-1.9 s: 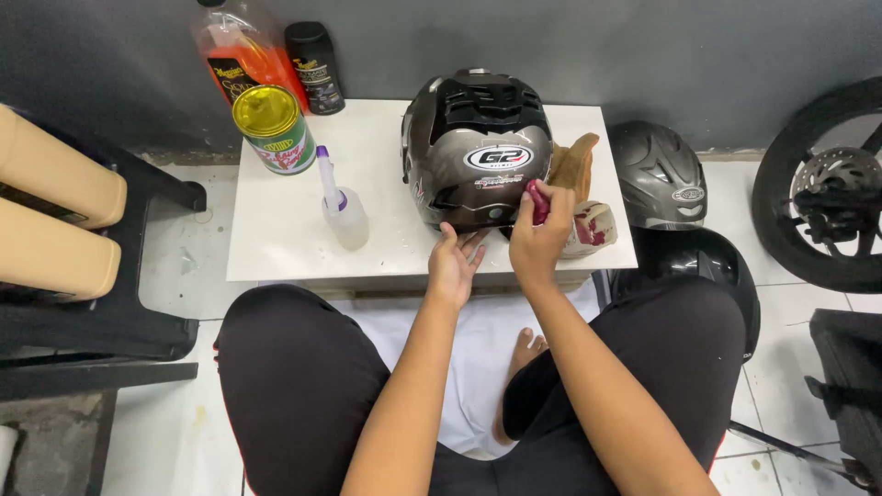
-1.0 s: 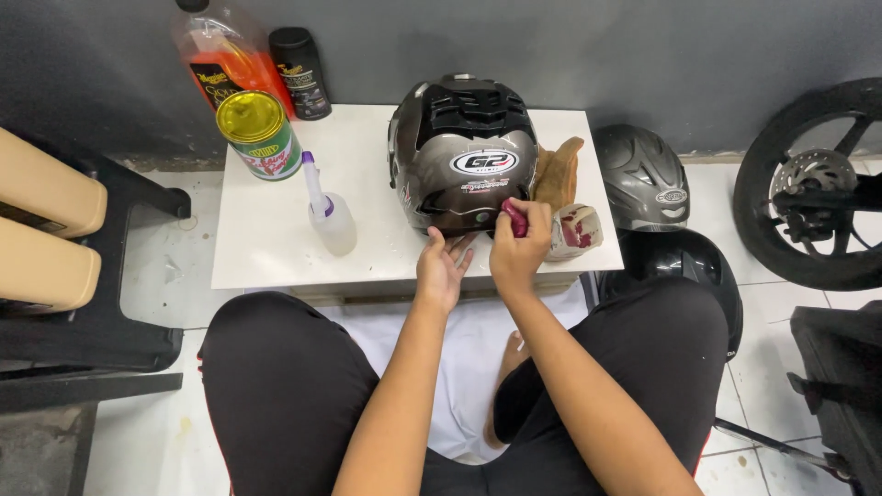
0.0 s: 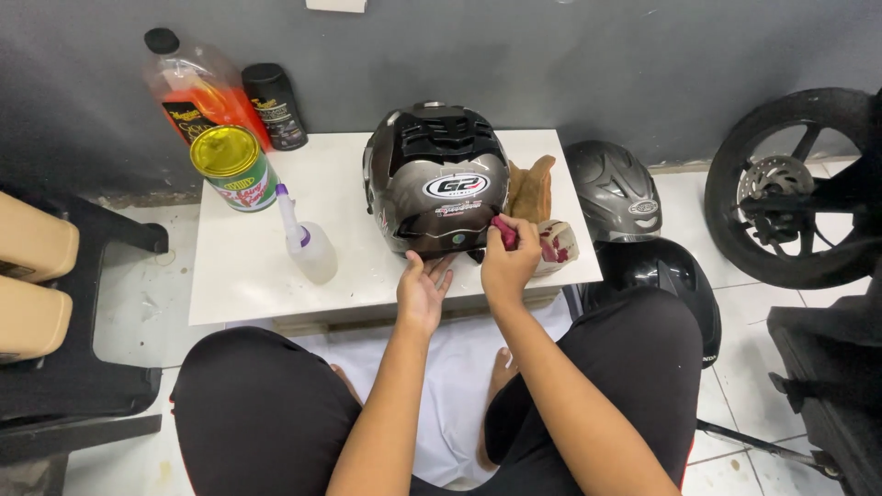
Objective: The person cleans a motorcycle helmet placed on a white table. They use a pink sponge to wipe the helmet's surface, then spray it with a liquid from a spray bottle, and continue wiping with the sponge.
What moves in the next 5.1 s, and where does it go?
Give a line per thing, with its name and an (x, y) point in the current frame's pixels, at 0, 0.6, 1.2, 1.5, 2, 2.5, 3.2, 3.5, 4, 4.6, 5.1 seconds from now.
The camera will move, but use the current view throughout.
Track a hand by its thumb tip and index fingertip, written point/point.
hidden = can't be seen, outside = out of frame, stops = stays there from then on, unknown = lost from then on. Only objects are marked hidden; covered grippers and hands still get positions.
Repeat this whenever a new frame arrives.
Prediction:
pink sponge: (506, 233) (495, 229) (485, 243) (468, 243) (495, 238) (479, 242) (480, 235) (476, 233) (505, 215) (484, 226) (446, 235)
right hand: (492, 230)/(497, 220) (485, 226)/(487, 216) (474, 240)/(478, 234) (461, 240)/(461, 234) (488, 235)/(491, 228) (471, 238)/(475, 231) (468, 226)/(475, 219) (459, 222)/(466, 214) (493, 204)/(498, 198) (472, 214)/(476, 207) (438, 231)/(440, 224)

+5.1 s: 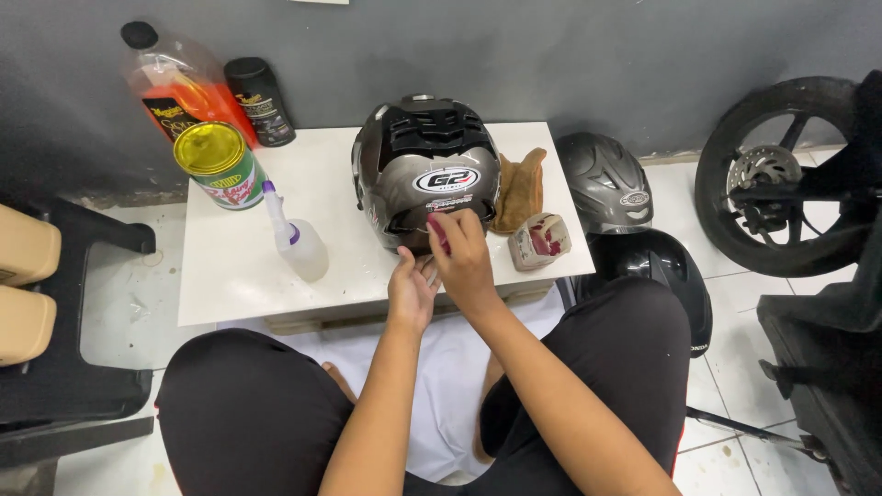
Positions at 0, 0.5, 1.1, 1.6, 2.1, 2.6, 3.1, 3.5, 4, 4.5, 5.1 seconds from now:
pink sponge: (438, 230) (425, 237) (425, 231) (415, 240) (449, 196) (424, 176) (384, 215) (412, 206) (504, 181) (470, 210) (500, 179)
right hand: (430, 225)/(432, 219) (417, 227)/(417, 222) (419, 221)/(419, 215) (409, 231)/(407, 222) (439, 182)/(440, 179) (425, 178)/(418, 162) (395, 211)/(384, 199) (413, 199)/(406, 184) (496, 176)/(500, 170) (463, 201)/(465, 201) (493, 170)/(496, 161)

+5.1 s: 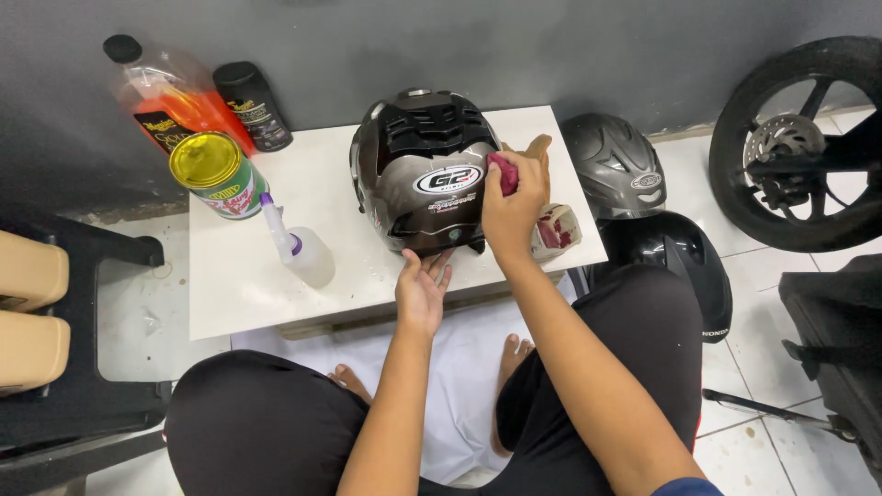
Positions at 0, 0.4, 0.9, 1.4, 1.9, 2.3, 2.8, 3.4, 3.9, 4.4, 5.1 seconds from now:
pink sponge: (503, 174) (485, 171) (469, 170) (472, 176) (502, 162) (492, 165) (459, 178) (453, 174) (450, 172) (434, 180) (413, 180)
right hand: (495, 165)/(497, 155) (475, 167)/(474, 157) (460, 168)/(458, 157) (461, 170)/(460, 161) (495, 157)/(494, 148) (485, 159)/(482, 149) (440, 168)/(443, 164) (435, 166)/(438, 162) (434, 164)/(435, 160) (423, 169)/(426, 168) (405, 174)/(406, 164)

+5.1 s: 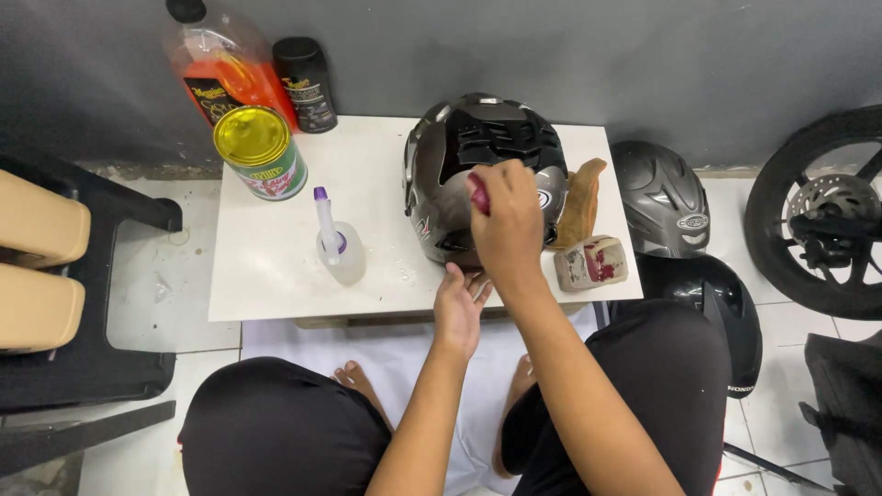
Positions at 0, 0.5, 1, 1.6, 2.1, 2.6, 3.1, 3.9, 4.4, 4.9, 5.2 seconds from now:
pink sponge: (478, 193) (461, 194) (448, 206) (447, 203) (481, 187) (523, 193) (532, 194) (514, 197) (512, 196) (524, 195) (507, 195)
right hand: (469, 186)/(474, 176) (460, 185)/(457, 177) (448, 197)/(441, 187) (448, 196)/(444, 189) (489, 178)/(477, 177) (518, 178)/(522, 180) (529, 178)/(535, 182) (508, 182)/(513, 184) (504, 182)/(508, 184) (522, 176)/(522, 180) (501, 181)/(499, 185)

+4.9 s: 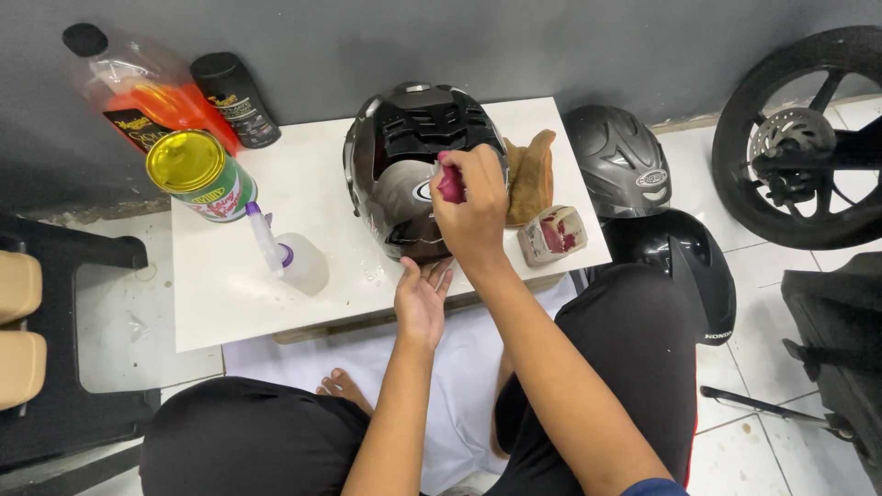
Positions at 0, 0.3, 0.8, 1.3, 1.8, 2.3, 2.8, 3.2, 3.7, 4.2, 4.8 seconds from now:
pink sponge: (451, 179) (434, 182) (504, 160) (506, 155) (493, 160) (514, 159) (510, 157) (513, 160) (508, 159) (514, 160) (506, 158)
left hand: (399, 255)/(428, 243) (400, 256)/(428, 245) (402, 248)/(426, 235) (425, 241)/(437, 232) stops
right hand: (447, 161)/(444, 164) (427, 169)/(423, 174) (493, 153)/(500, 148) (491, 153)/(497, 146) (478, 152)/(486, 145) (502, 159)/(507, 154) (499, 157)/(500, 147) (505, 161)/(505, 152) (499, 160)/(499, 148) (500, 162)/(501, 151) (492, 157)/(489, 143)

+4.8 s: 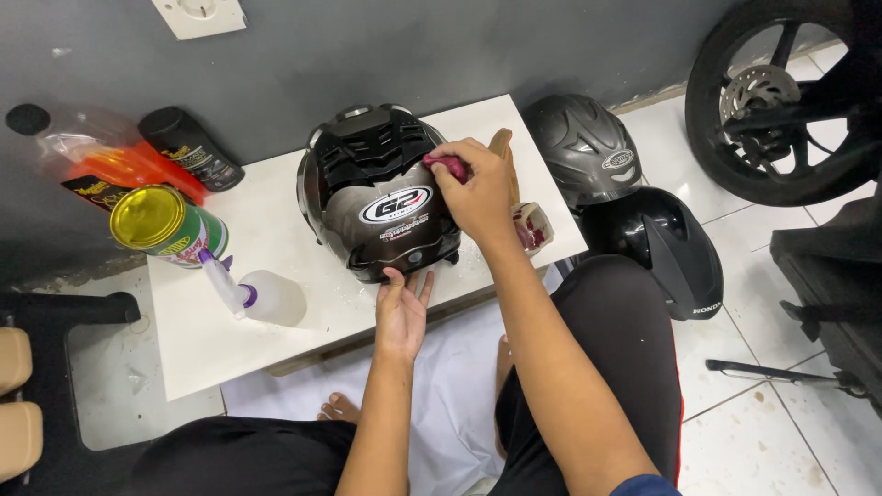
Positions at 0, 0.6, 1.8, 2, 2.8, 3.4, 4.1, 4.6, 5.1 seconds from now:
pink sponge: (448, 167) (452, 170) (466, 179) (432, 191) (439, 193) (456, 203) (430, 238) (415, 257) (413, 259)
left hand: (385, 260)/(399, 248) (385, 260)/(400, 249) (386, 259)/(401, 251) (385, 257)/(400, 248) (387, 258)/(401, 247) (386, 256)/(403, 251) (359, 268)/(395, 247) stops
right hand: (434, 168)/(428, 156) (447, 167)/(441, 162) (456, 179)/(456, 173) (420, 183)/(415, 178) (416, 180)/(419, 173) (438, 184)/(438, 188) (420, 225)/(425, 233) (409, 248)/(416, 263) (407, 252)/(414, 265)

